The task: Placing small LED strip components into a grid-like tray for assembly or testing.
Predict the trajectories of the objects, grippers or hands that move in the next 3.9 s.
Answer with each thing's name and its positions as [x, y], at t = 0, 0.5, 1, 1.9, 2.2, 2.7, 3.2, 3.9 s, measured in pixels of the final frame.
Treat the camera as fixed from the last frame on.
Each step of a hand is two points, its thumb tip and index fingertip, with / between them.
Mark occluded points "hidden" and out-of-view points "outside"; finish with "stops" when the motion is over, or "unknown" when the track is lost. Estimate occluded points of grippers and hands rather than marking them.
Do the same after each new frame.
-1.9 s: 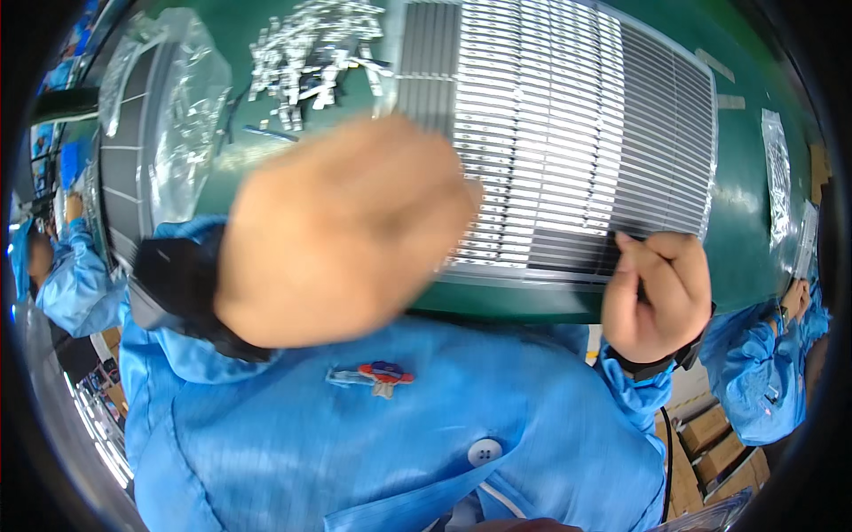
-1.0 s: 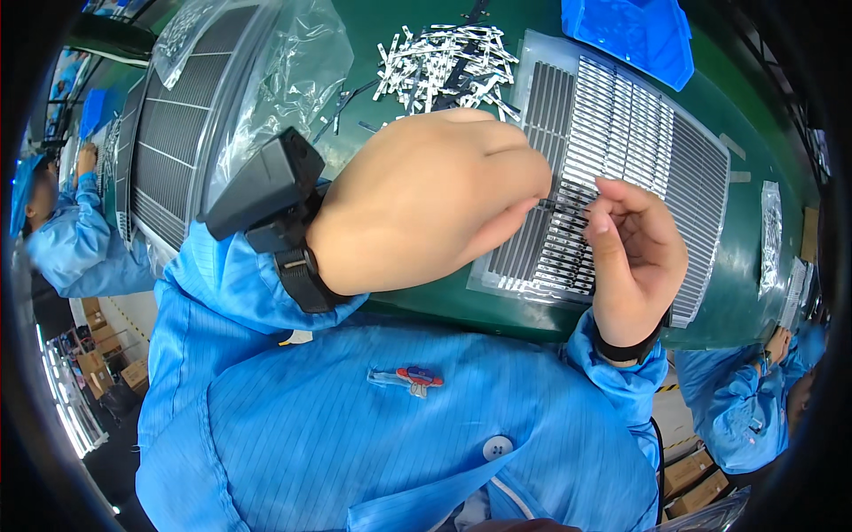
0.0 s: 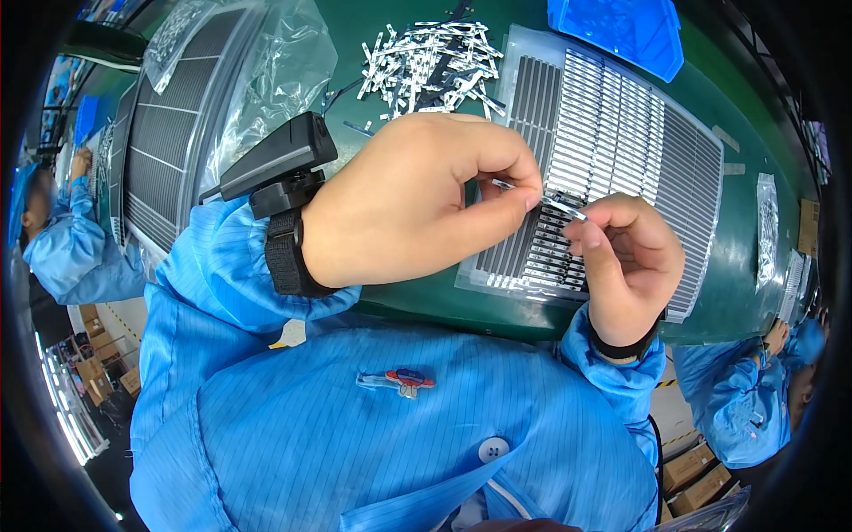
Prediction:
small white LED strip: [543, 199] [586, 281] [581, 243] [697, 241] [675, 239] [657, 243] [612, 276] [607, 273]
left hand: [520, 200]/[522, 196] [537, 275]/[570, 264] [544, 241]/[561, 227] [620, 43]/[627, 37] [569, 3]/outside [568, 7]/outside [525, 291]/[561, 283] [528, 301]/[563, 284]
right hand: [578, 229]/[579, 219] [570, 251]/[569, 244] [582, 258]/[623, 233] [695, 258]/[702, 256] [671, 253]/[677, 246] [657, 252]/[662, 247] [632, 286]/[641, 279] [630, 289]/[635, 277]

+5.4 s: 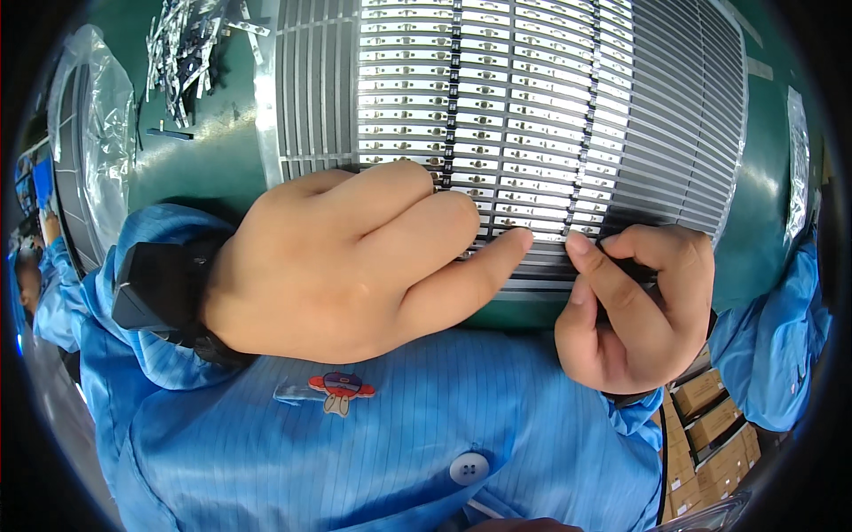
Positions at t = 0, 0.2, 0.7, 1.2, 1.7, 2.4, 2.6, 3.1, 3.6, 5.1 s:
small white LED strip: hidden hidden hidden [216, 59] [264, 45] [304, 100] [337, 112] [307, 102] [413, 214] [599, 144]
left hand: [418, 263]/[502, 236] [417, 261]/[479, 227] [240, 47]/[245, 8] [221, 15]/[204, 0] [225, 55]/[225, 17] [254, 82]/[267, 72] [271, 94]/[284, 84] [213, 145]/[209, 136] [371, 241]/[348, 227] outside
right hand: [593, 291]/[586, 238] [597, 290]/[602, 256] [624, 301]/[628, 253] [365, 114]/[333, 86] [347, 108]/[315, 84] [359, 145]/[314, 126] [363, 150]/[323, 134] [386, 121]/[344, 43] [500, 239]/[511, 233] [636, 186]/[653, 169]

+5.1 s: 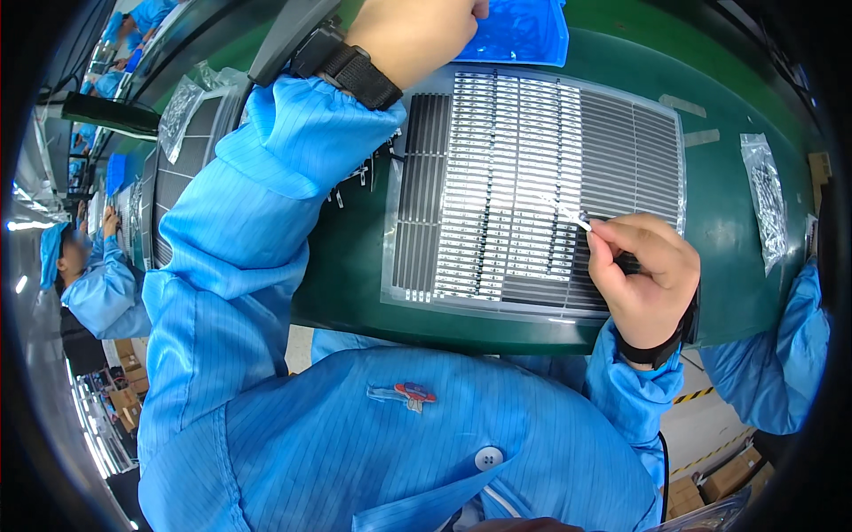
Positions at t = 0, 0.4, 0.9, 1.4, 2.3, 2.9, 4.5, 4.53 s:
small white LED strip: [567, 215] [546, 283] [541, 285] [541, 285] [543, 287] [538, 283] stops
left hand: [466, 25]/[470, 21] [460, 297]/[485, 278] [459, 312]/[490, 291] [467, 312]/[503, 290] [461, 305]/[513, 289] [454, 296]/[517, 284] [469, 288]/[510, 266] [470, 290]/[510, 268]
right hand: [594, 237]/[599, 222] [582, 297]/[579, 282] [582, 300]/[576, 278] [581, 300]/[574, 278] [581, 300]/[572, 280] [570, 307]/[563, 283] [584, 280]/[580, 274] [586, 281]/[583, 275]

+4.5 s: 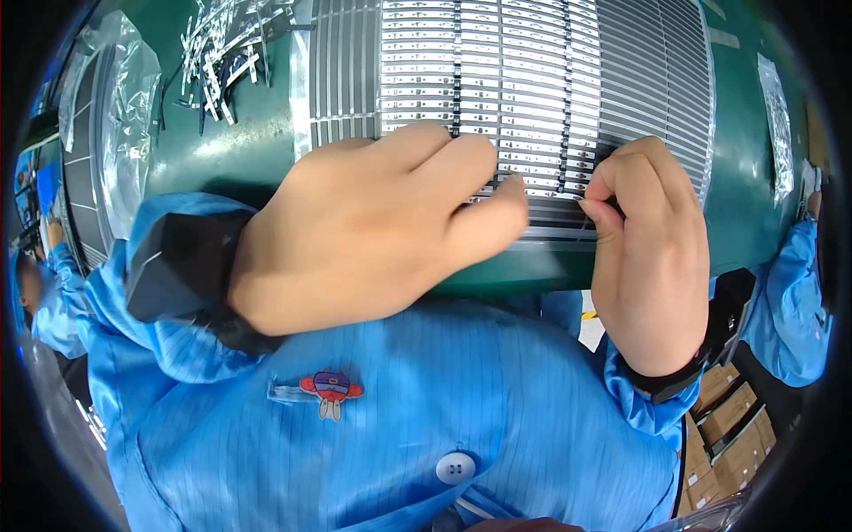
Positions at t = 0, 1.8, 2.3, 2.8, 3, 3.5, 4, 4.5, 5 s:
small white LED strip: [549, 194] [567, 197] [561, 196] [553, 191] [558, 193] [556, 195] [581, 191] [573, 191] [571, 196]
left hand: [443, 218]/[503, 181] [475, 214]/[542, 194] [466, 208]/[518, 184] [468, 216]/[513, 202] [468, 219]/[515, 207] [476, 214]/[523, 201] [497, 205]/[539, 183] [483, 207]/[533, 192] [478, 211]/[527, 198]
right hand: [606, 196]/[607, 190] [608, 223]/[597, 194] [609, 198]/[614, 192] [620, 199]/[621, 194] [622, 200]/[620, 195] [623, 202]/[624, 204] [625, 196]/[630, 197] [620, 199]/[623, 199] [620, 200]/[621, 200]

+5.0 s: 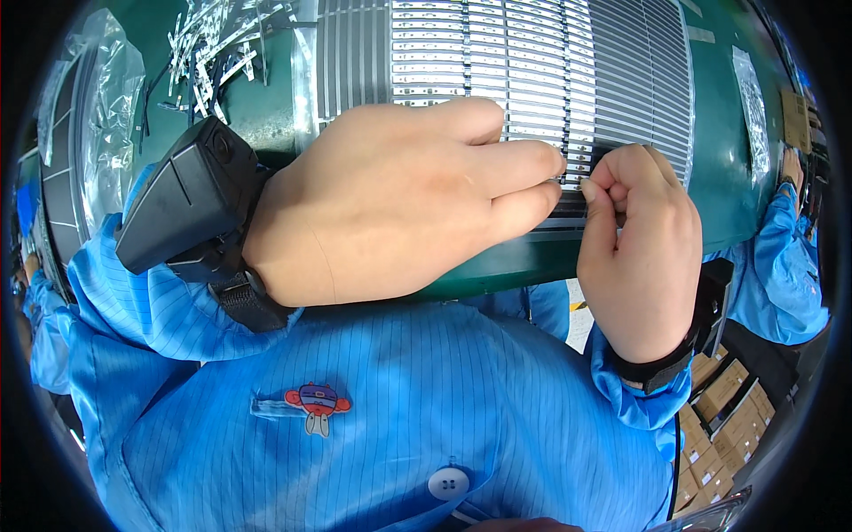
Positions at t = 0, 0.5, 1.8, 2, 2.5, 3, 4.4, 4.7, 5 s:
small white LED strip: hidden hidden hidden hidden hidden [281, 26] [348, 19] [381, 30] outside
left hand: [477, 205]/[524, 190] [473, 204]/[535, 183] [271, 29]/[273, 11] [269, 28]/[269, 13] [258, 20]/[262, 12] [270, 35]/[261, 18] [314, 46]/[321, 32] [320, 70]/[324, 23] outside
right hand: [609, 189]/[612, 188] [580, 177]/[612, 182] [350, 93]/[390, 81] [348, 100]/[390, 85] [349, 82]/[398, 76] [354, 68]/[387, 59] [397, 41]/[369, 27] [392, 63]/[355, 54] [407, 13]/outside

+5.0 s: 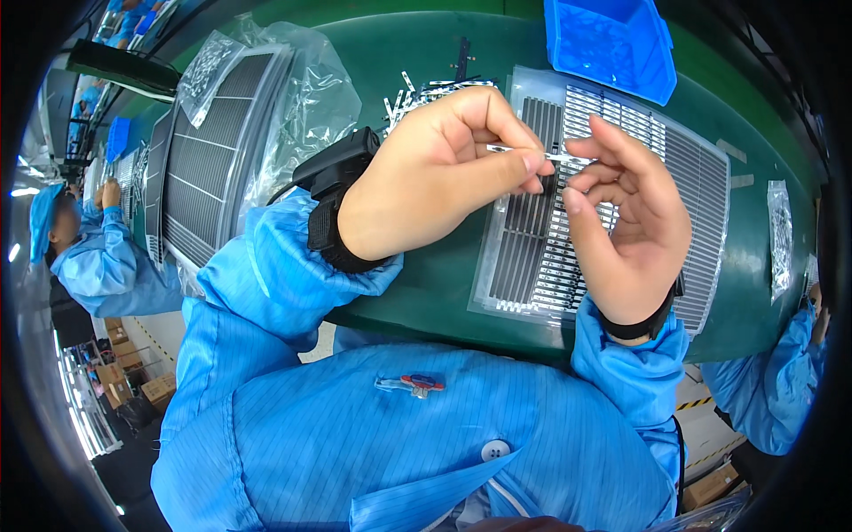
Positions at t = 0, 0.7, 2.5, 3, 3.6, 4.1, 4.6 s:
small white LED strip: [535, 153] [630, 220] [678, 227] [675, 227] [660, 252] [605, 305] [605, 308]
left hand: [534, 166]/[529, 163] [627, 230]/[623, 221] [559, 32]/[565, 35] [560, 28]/[577, 22] [631, 90]/[643, 80] [536, 316]/[570, 305] [535, 322]/[563, 312]
right hand: [572, 187]/[581, 135] [640, 252]/[665, 242] [684, 252]/[690, 241] [682, 253]/[689, 242] [674, 271]/[678, 260] [632, 314]/[635, 299] [629, 323]/[633, 298]

